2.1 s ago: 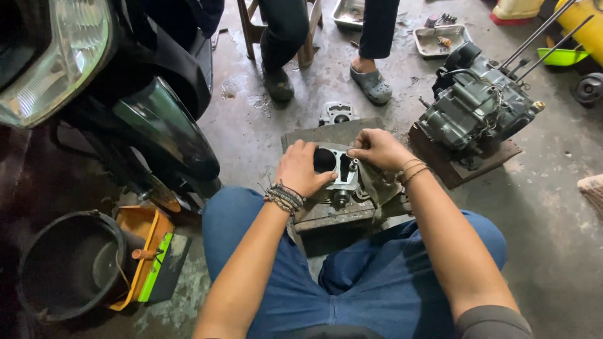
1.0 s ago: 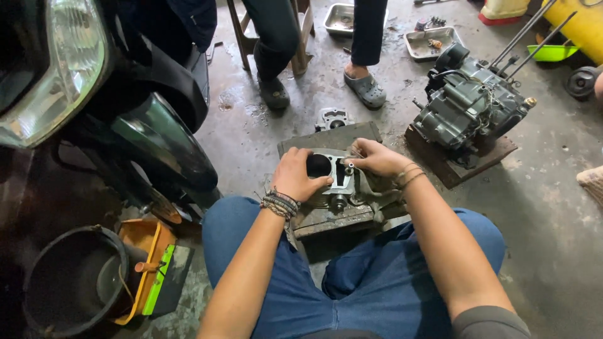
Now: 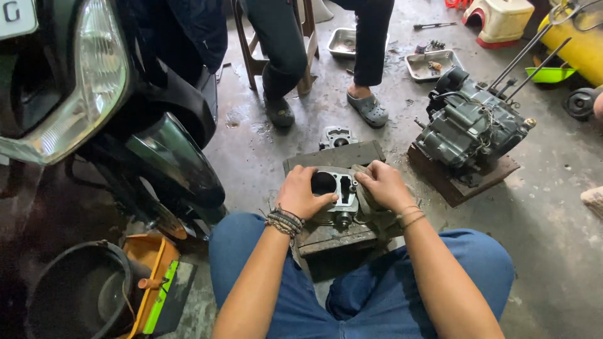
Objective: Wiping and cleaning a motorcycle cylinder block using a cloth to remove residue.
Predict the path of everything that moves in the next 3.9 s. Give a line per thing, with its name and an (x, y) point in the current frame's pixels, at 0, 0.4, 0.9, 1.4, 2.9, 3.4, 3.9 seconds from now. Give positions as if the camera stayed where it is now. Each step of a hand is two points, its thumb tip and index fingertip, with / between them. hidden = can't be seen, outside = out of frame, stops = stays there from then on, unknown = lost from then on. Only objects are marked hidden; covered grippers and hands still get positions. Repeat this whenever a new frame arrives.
beige cleaning cloth: (375, 209) (377, 208) (397, 190) (398, 193) (370, 195) (384, 191) (388, 196)
right hand: (355, 177)/(367, 181) (361, 198)/(365, 188) (354, 202)/(362, 194) (350, 194)/(367, 194) (361, 185)/(353, 185) (354, 228)/(341, 198) (352, 212)/(345, 188)

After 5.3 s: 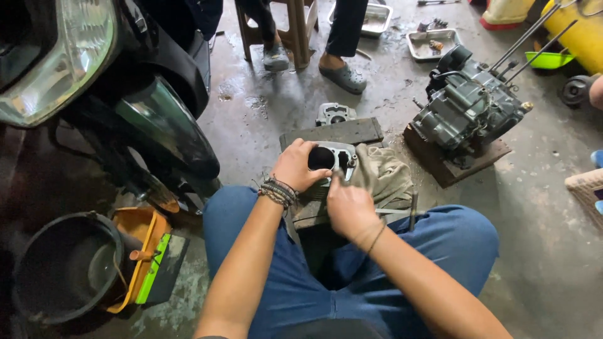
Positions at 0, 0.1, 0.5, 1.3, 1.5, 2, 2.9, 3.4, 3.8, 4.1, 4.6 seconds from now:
beige cleaning cloth: (384, 175) (384, 176) (383, 174) (384, 167) (385, 168) (386, 166) (390, 165) (389, 169) (387, 169) (384, 168) (371, 193)
left hand: (327, 174)/(316, 146) (327, 174)/(315, 146) (325, 173)/(316, 144) (310, 153)/(313, 145) (308, 154)/(313, 145) (305, 153)/(310, 150) (309, 151)/(308, 151) (327, 171)/(308, 151) (330, 175)/(309, 152) stops
right hand: (340, 198)/(341, 172) (338, 201)/(338, 175) (346, 203)/(344, 174) (355, 201)/(337, 184) (347, 204)/(327, 185) (347, 203)/(326, 186) (361, 204)/(341, 180) (345, 186)/(337, 157) (351, 189)/(339, 162) (353, 196)/(339, 170) (364, 176)/(348, 156)

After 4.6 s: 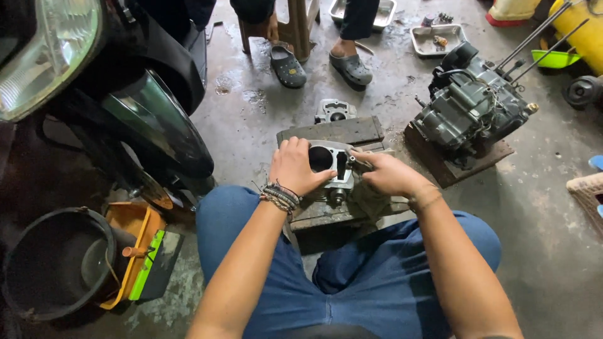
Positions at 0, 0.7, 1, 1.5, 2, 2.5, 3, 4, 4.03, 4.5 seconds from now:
beige cleaning cloth: (373, 195) (384, 175) (384, 175) (384, 172) (382, 177) (386, 173) (380, 166) (381, 155) stops
metal T-handle wrench: (414, 217) (414, 217) (414, 217) (414, 217) (414, 217) hidden hidden (448, 182) (445, 183) (417, 185)
left hand: (331, 176)/(307, 151) (331, 176)/(307, 151) (330, 175)/(307, 151) (332, 174)/(307, 150) (331, 173)/(308, 151) (334, 173)/(308, 150) (331, 174)/(308, 150) (340, 151)/(331, 149) (340, 153)/(332, 145) (331, 174)/(328, 147)
right hand: (366, 177)/(349, 156) (357, 211)/(353, 174) (358, 204)/(353, 170) (358, 199)/(354, 166) (344, 205)/(339, 176) (349, 200)/(346, 167) (370, 193)/(362, 183) (386, 178)/(380, 172) (381, 179)/(374, 172) (364, 180)/(356, 174)

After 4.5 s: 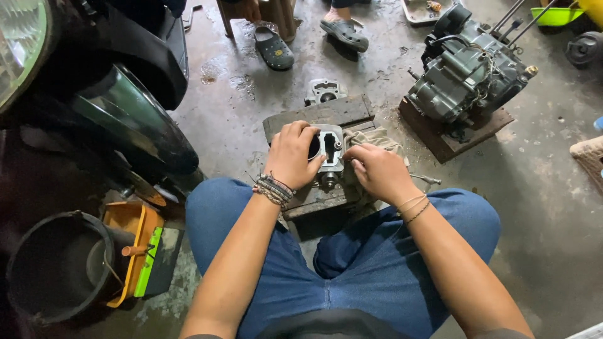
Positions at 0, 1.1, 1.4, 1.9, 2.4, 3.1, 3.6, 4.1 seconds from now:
metal T-handle wrench: (396, 171) (394, 168) (395, 167) (399, 163) (410, 162) (409, 164) (407, 169) (392, 173)
left hand: (321, 160)/(317, 132) (322, 158)/(321, 134) (321, 157)/(322, 133) (321, 156)/(321, 132) (320, 148)/(323, 131) (316, 142)/(310, 124) stops

